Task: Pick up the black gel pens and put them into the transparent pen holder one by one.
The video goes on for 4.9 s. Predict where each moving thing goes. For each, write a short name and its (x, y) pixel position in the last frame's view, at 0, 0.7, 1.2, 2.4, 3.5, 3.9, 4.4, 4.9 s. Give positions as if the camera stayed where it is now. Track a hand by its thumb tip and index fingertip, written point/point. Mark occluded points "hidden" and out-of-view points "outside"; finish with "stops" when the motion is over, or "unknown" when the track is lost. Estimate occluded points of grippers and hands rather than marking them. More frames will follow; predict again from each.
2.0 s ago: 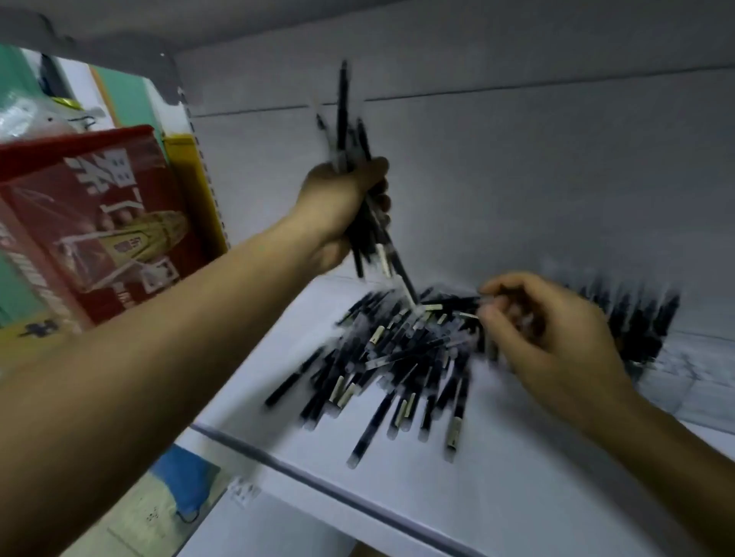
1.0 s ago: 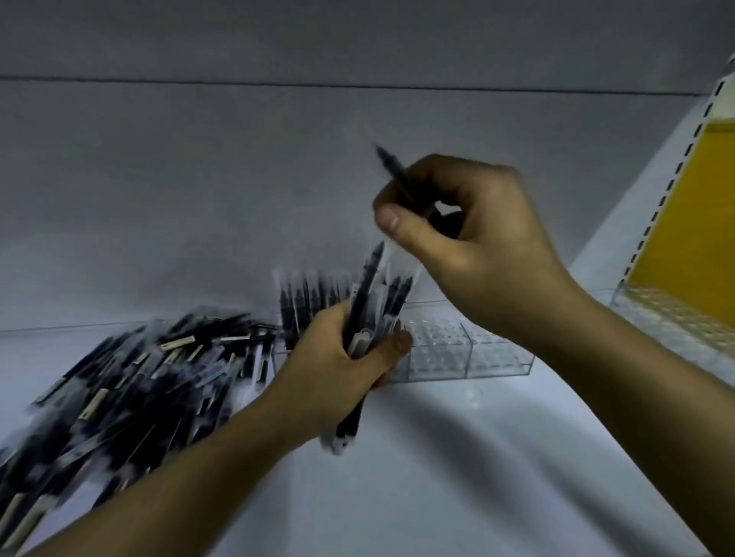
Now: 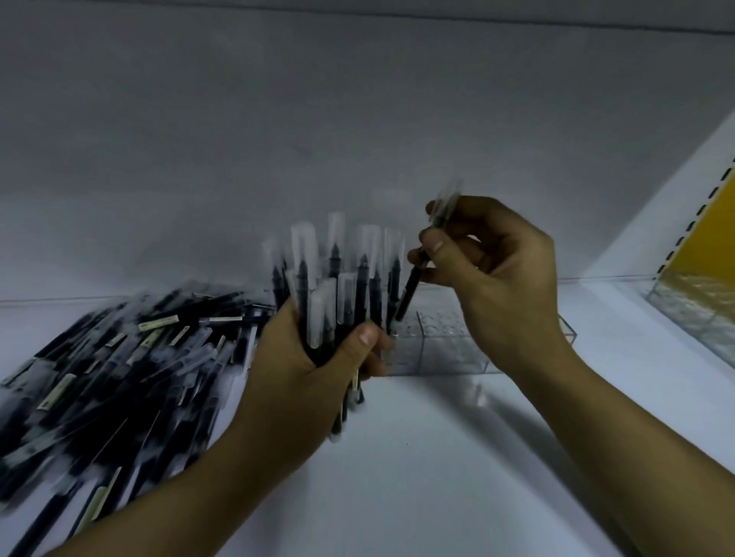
bunch of black gel pens: (327, 322) (318, 318) (339, 322) (334, 312) (347, 323) (325, 312) (334, 316) (325, 322)
black gel pen: (424, 257) (396, 299) hidden hidden hidden hidden hidden hidden
black gel pen: hidden hidden (389, 302) (440, 257) (410, 298) hidden hidden hidden
black gel pen: hidden hidden hidden hidden (389, 335) (406, 290) (447, 250) (415, 288)
left hand: (365, 321)/(367, 327) (358, 316)/(364, 308) (378, 334)/(386, 336) (366, 334)/(374, 334) (386, 342)/(386, 336) (364, 323)/(375, 321) (368, 334)/(376, 344) (368, 328)/(365, 348)
right hand: (430, 235)/(431, 211) (386, 292)/(402, 251) (395, 269)/(398, 259) (454, 220)/(459, 202) (401, 264)/(409, 235) (430, 235)/(432, 212) (472, 208)/(472, 192) (421, 251)/(423, 216)

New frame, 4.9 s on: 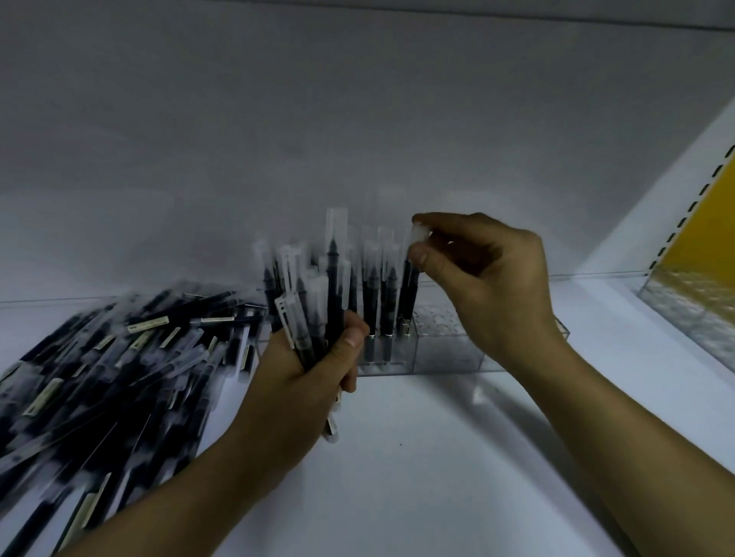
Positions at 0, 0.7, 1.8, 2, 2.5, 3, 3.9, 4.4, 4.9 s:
bunch of black gel pens: (318, 324) (347, 338) (342, 339) (337, 336) (333, 338) (336, 338) (319, 339) (329, 343) (337, 344)
black gel pen: hidden (377, 303) (481, 235) (450, 256) (427, 271) (405, 304) (408, 302) hidden hidden
black gel pen: hidden hidden hidden hidden hidden hidden (453, 272) (458, 250) (428, 285)
left hand: (362, 330)/(359, 349) (386, 340)/(400, 340) (364, 347)/(377, 353) (359, 342)/(371, 348) (357, 340)/(363, 351) (369, 337)/(381, 321) (349, 329)/(373, 321) (373, 341)/(383, 350) (380, 348)/(386, 354)
right hand: (416, 250)/(417, 215) (402, 255)/(392, 241) (512, 194)/(498, 175) (478, 200)/(463, 192) (439, 232)/(428, 198) (412, 274)/(414, 245) (467, 209)/(463, 198) (481, 202)/(484, 194) (422, 248)/(432, 225)

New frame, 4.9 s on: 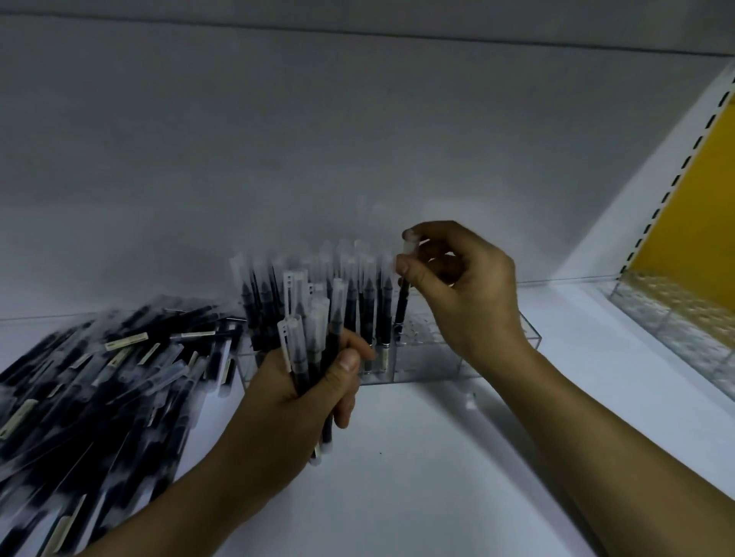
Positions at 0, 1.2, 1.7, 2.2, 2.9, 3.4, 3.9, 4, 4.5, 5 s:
bunch of black gel pens: (312, 356) (290, 344) (297, 349) (308, 348) (309, 344) (307, 350) (317, 356) (311, 349) (297, 345) (304, 357)
black gel pen: hidden (350, 323) (436, 258) (412, 275) (392, 304) hidden hidden hidden hidden hidden
black gel pen: hidden hidden hidden hidden (338, 325) (355, 315) (422, 273) (423, 272) (403, 300) (392, 313)
left hand: (353, 359)/(362, 364) (326, 331)/(357, 328) (343, 355)/(352, 361) (356, 353)/(381, 343) (341, 333)/(358, 321) (346, 354)/(349, 327) (340, 353)/(363, 351) (336, 344)/(361, 357) (328, 358)/(351, 353) (352, 369)/(370, 372)
right hand: (396, 260)/(405, 237) (364, 284)/(375, 250) (455, 215)/(450, 197) (420, 234)/(416, 211) (398, 266)/(397, 229) (373, 280)/(369, 269) (440, 222)/(436, 214) (440, 223)/(436, 215) (405, 262)/(403, 238) (386, 266)/(398, 239)

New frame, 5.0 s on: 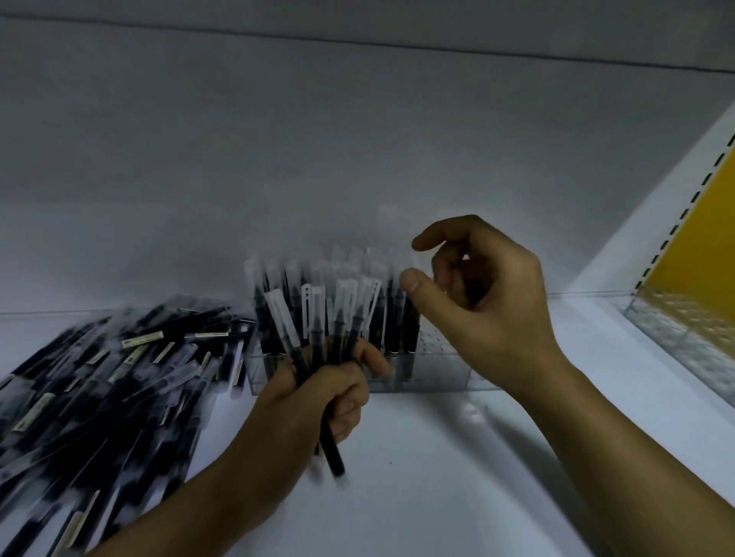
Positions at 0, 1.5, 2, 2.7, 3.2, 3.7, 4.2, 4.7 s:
bunch of black gel pens: (322, 362) (344, 366) (347, 369) (341, 371) (332, 361) (330, 363) (337, 362) (347, 355)
black gel pen: hidden (463, 269) (451, 271) (427, 307) (424, 312) hidden hidden hidden
black gel pen: hidden hidden hidden (365, 355) (364, 344) (385, 339) (471, 268) (450, 281)
left hand: (369, 376)/(386, 380) (377, 384)/(384, 375) (377, 392)/(384, 381) (370, 373)/(392, 382) (366, 357)/(399, 352) (362, 356)/(401, 354) (365, 376)/(352, 373) (359, 364)/(393, 351)
right hand: (405, 274)/(417, 248) (496, 213)/(496, 196) (477, 220)/(470, 201) (433, 257)/(426, 241) (418, 267)/(414, 254) (417, 270)/(407, 256) (503, 214)/(493, 200) (467, 228)/(457, 211)

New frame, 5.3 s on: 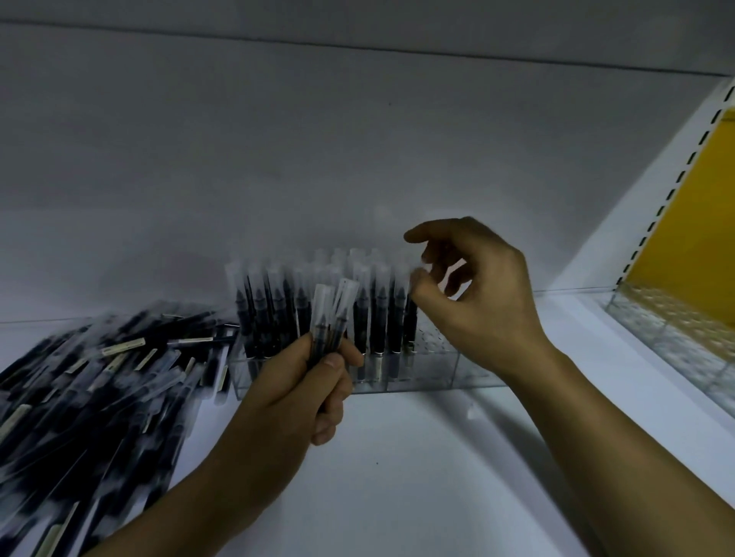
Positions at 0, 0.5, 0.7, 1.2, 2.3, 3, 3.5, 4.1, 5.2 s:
black gel pen: hidden (353, 340) (386, 313) (446, 279) (420, 312) hidden hidden hidden hidden
black gel pen: hidden (324, 357) (328, 362) (330, 368) (350, 366) (344, 367) (444, 287) (442, 278) (432, 301)
left hand: (337, 362)/(365, 371) (347, 359)/(379, 366) (349, 360)/(383, 364) (336, 368)/(371, 374) (355, 373)/(359, 367) (364, 378)/(347, 361) (371, 401)/(386, 350) (374, 428)/(379, 364) (364, 420)/(365, 353)
right hand: (415, 268)/(408, 237) (370, 300)/(371, 278) (412, 256)/(410, 244) (465, 219)/(462, 209) (415, 264)/(430, 244) (347, 309)/(369, 293) (457, 230)/(456, 211) (457, 225)/(455, 215) (444, 245)/(437, 224)

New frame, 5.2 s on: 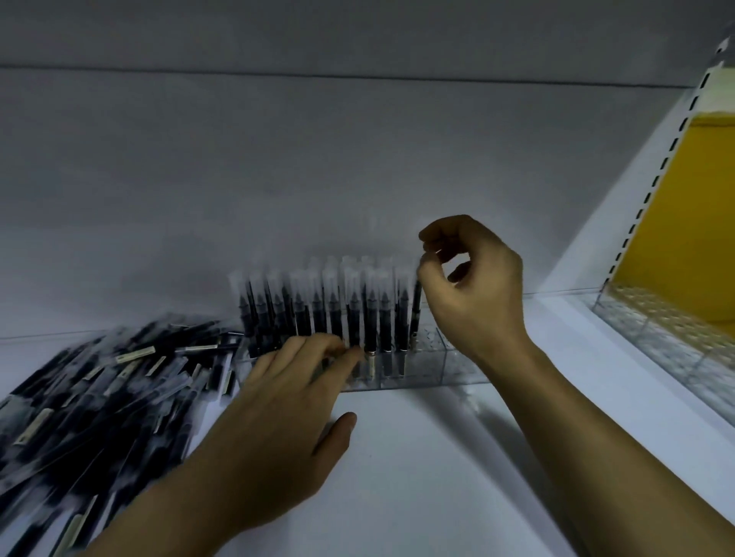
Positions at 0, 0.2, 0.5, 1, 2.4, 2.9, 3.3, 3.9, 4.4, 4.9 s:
bunch of black gel pens: hidden hidden hidden hidden outside outside outside outside (72, 394) (232, 357)
black gel pen: hidden hidden hidden hidden hidden hidden hidden outside (176, 290) (331, 254)
left hand: (356, 415)/(357, 354) (312, 424)/(316, 361) (48, 480)/(77, 409) outside outside outside outside outside (156, 359)/(130, 363) (310, 331)/(301, 336)
right hand: (425, 253)/(419, 234) (380, 287)/(375, 273) (253, 367)/(247, 352) (117, 430)/(112, 423) (137, 430)/(126, 434) (140, 430)/(127, 436) (143, 430)/(127, 437) (153, 394)/(136, 400) (221, 217)/(212, 229) (386, 167)/(372, 193)

